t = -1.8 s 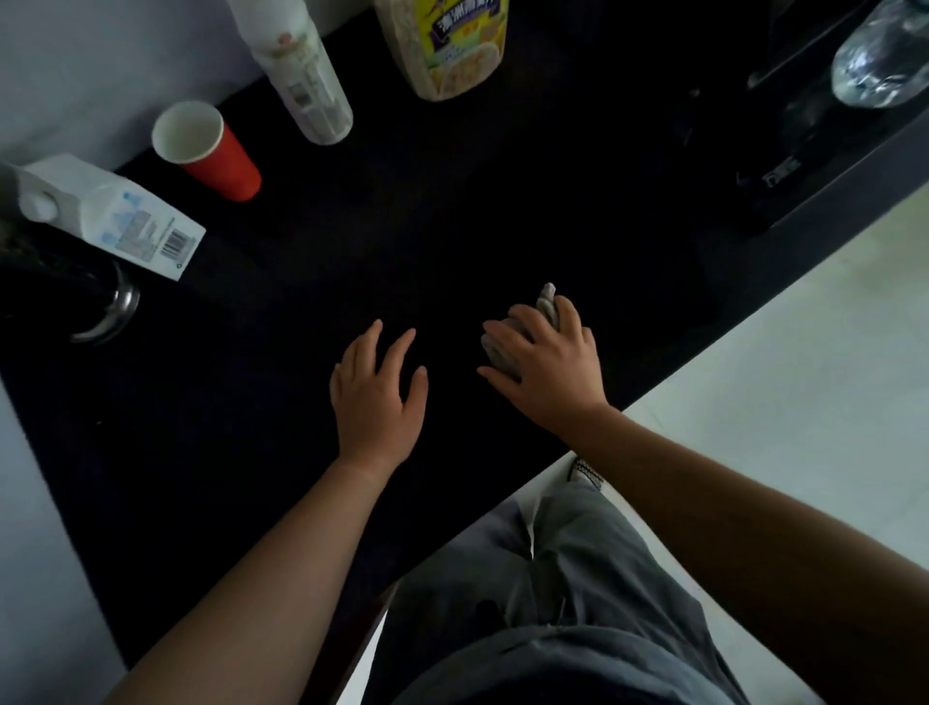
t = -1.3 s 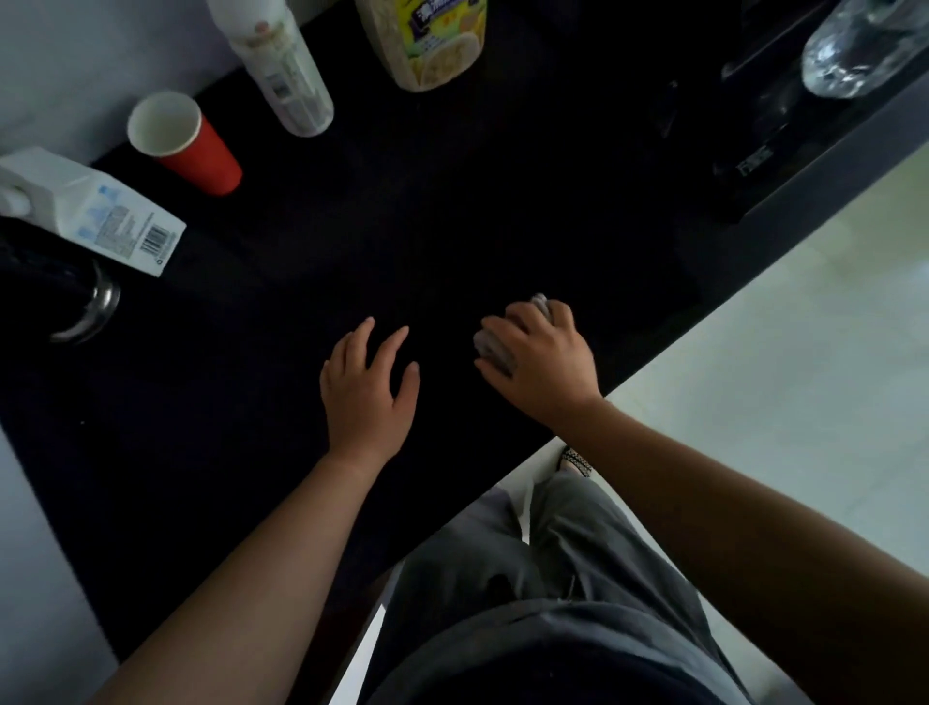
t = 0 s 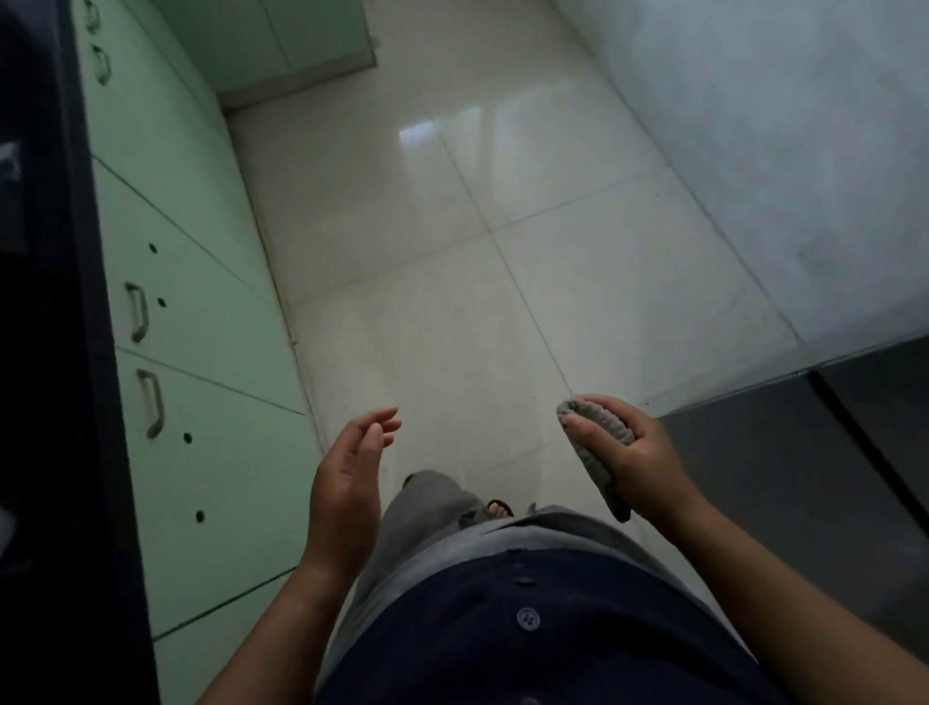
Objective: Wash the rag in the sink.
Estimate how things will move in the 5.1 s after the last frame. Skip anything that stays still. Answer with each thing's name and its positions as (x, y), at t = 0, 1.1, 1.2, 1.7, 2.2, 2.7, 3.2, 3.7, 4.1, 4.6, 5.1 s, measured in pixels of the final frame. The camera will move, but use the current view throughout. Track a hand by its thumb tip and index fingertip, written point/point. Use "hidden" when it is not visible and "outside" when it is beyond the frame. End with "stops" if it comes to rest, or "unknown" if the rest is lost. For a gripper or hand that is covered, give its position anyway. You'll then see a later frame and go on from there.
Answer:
gray rag: (598, 448) outside outside outside outside outside outside outside outside outside outside
left hand: (373, 431)/(399, 414) outside outside outside outside outside outside outside outside outside outside
right hand: (564, 417)/(564, 407) outside outside outside outside outside outside outside outside outside outside

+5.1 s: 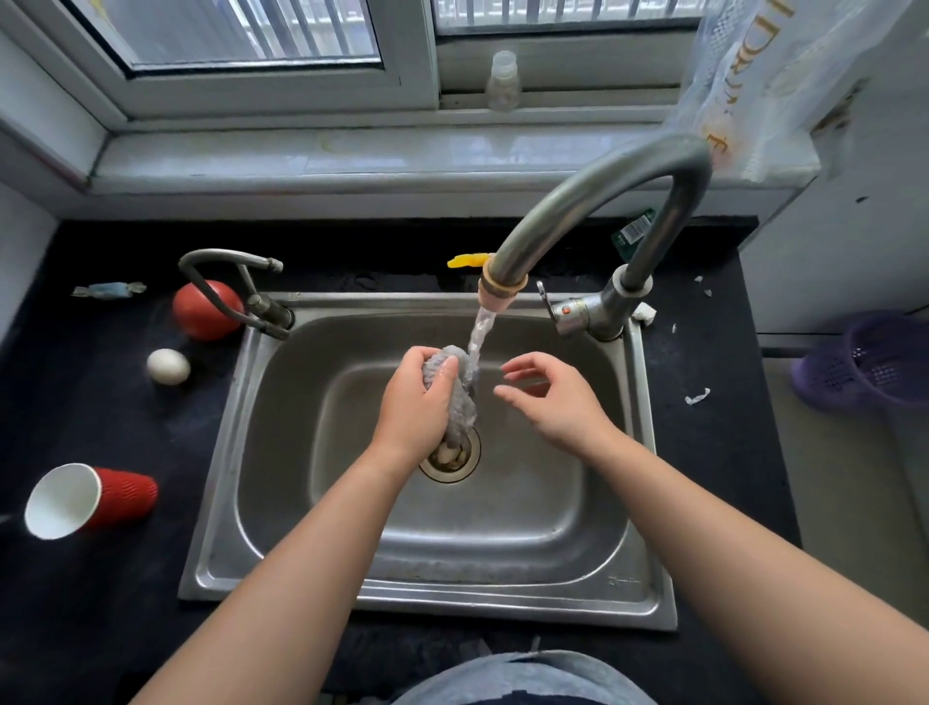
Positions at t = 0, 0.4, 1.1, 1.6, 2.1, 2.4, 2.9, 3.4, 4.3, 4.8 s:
gray rag: (454, 392) (475, 378) (470, 390) (499, 394) (484, 454) (470, 449) (483, 389) (469, 392) (465, 410) (487, 444)
left hand: (451, 355)/(450, 359) (485, 381)/(467, 342) (464, 346)/(477, 360) (448, 375)/(440, 393) (445, 374)/(474, 391) (439, 375)/(469, 393) (475, 378)/(477, 387) (437, 341)/(449, 360) (430, 383)/(438, 380) (481, 387)/(490, 407)
right hand: (493, 390)/(501, 373) (485, 388)/(485, 380) (482, 384)/(490, 371) (522, 347)/(513, 356) (471, 361)/(457, 392) (470, 363)/(460, 399) (492, 369)/(483, 374) (479, 398)/(490, 406) (487, 354)/(478, 361) (488, 361)/(477, 392)

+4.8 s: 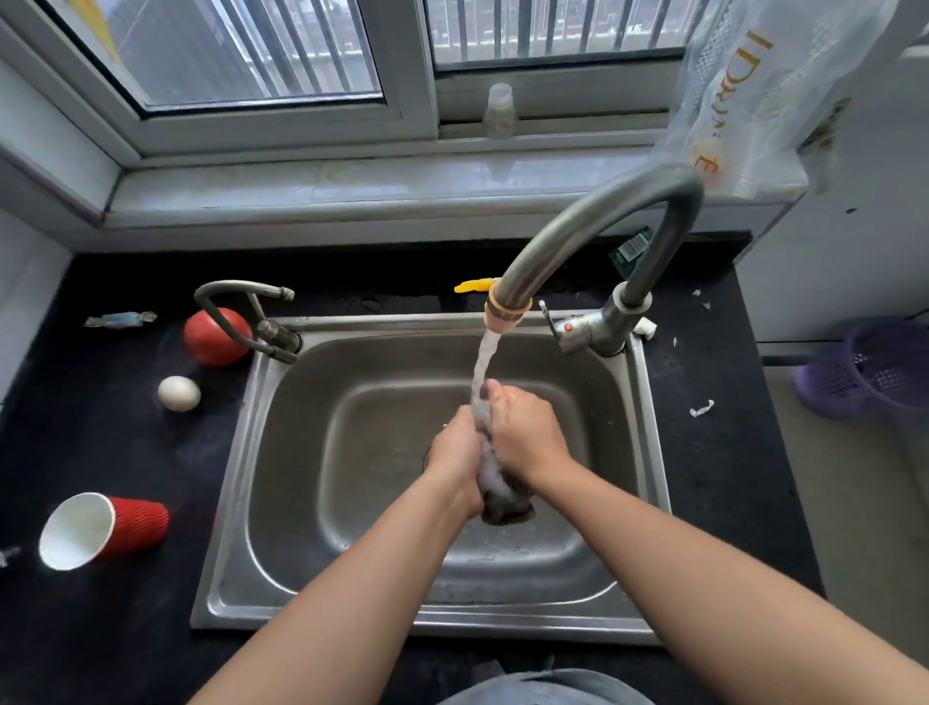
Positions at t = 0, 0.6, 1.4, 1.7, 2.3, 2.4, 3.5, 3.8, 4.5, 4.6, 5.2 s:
gray rag: (495, 462) (473, 409) (496, 457) (486, 457) (490, 391) (494, 384) (502, 447) (519, 447) (498, 427) (495, 431) (512, 445)
left hand: (488, 406)/(497, 425) (455, 378)/(439, 362) (485, 397)/(500, 428) (475, 404)/(493, 414) (471, 377)/(466, 355) (471, 380)/(468, 353) (471, 413)/(492, 423) (498, 415)/(500, 420) (463, 356)/(489, 386) (479, 357)/(470, 398) (487, 390)/(470, 392)
right hand: (494, 380)/(484, 410) (492, 431)/(495, 413) (479, 373)/(478, 408) (499, 381)/(489, 410) (492, 346)/(527, 304) (508, 340)/(543, 293) (512, 413)/(518, 414) (519, 403)/(503, 405) (476, 386)/(475, 373) (488, 378)/(483, 394) (512, 395)/(492, 418)

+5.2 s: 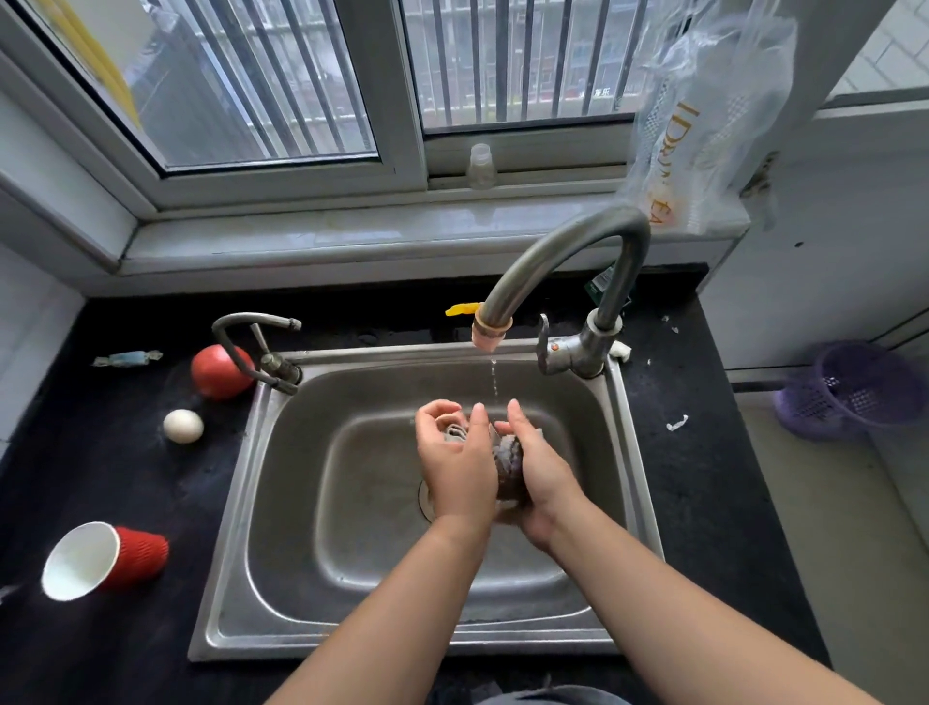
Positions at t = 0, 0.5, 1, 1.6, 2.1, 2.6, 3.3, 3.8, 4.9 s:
gray rag: (502, 456) (514, 432) (506, 463) (509, 499) (515, 527) (516, 482) (522, 500) (574, 459) (773, 615)
left hand: (477, 406)/(462, 408) (497, 396)/(471, 403) (516, 437)/(506, 447) (505, 457)/(476, 465) (498, 488)/(497, 463) (477, 502)/(475, 461) (476, 501)/(467, 480) (532, 425)/(520, 442) (710, 606)/(675, 602)
right hand: (500, 411)/(482, 434) (550, 361)/(525, 408) (503, 457)/(504, 453) (506, 452)/(491, 460) (530, 539)/(516, 501) (573, 422)/(577, 428) (539, 418)/(532, 417) (605, 455)/(604, 404) (904, 703)/(882, 648)

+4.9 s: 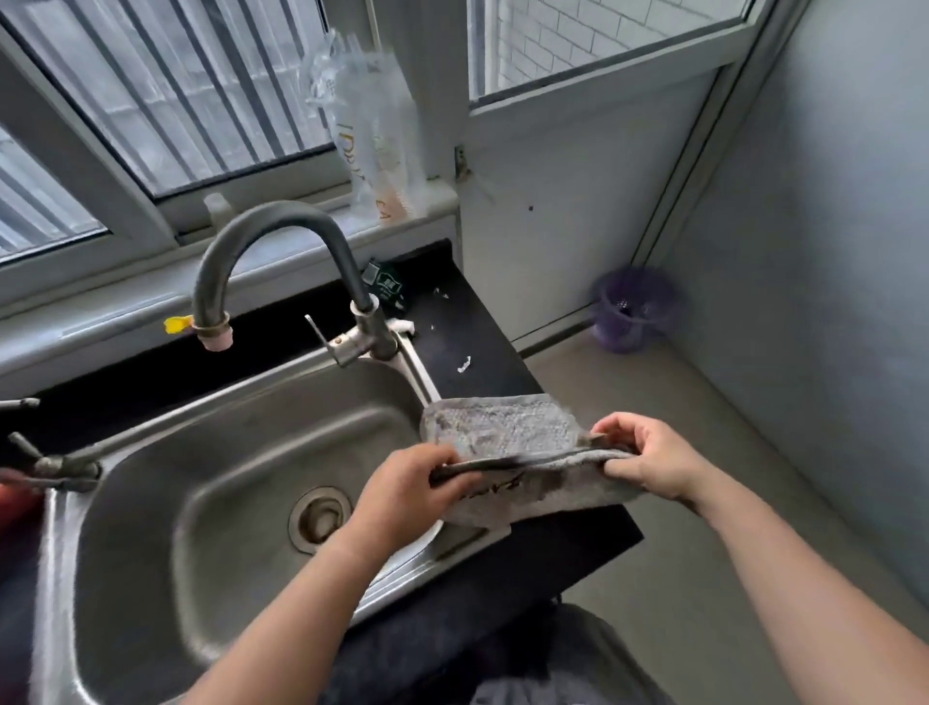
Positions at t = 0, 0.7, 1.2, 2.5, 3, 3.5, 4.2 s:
gray rag: (520, 459) (510, 454) (467, 408) (502, 364) (511, 417) (505, 427) (486, 444)
left hand: (478, 475)/(452, 484) (499, 416)/(493, 399) (470, 365)/(458, 380) (443, 394)/(446, 383) (455, 410)/(445, 397) (470, 432)/(438, 428) (445, 458)/(446, 444)
right hand: (606, 473)/(591, 447) (545, 435)/(546, 393) (523, 422)/(528, 417) (558, 373)/(572, 355) (547, 400)/(558, 387) (536, 418)/(539, 388) (501, 421)/(481, 400)

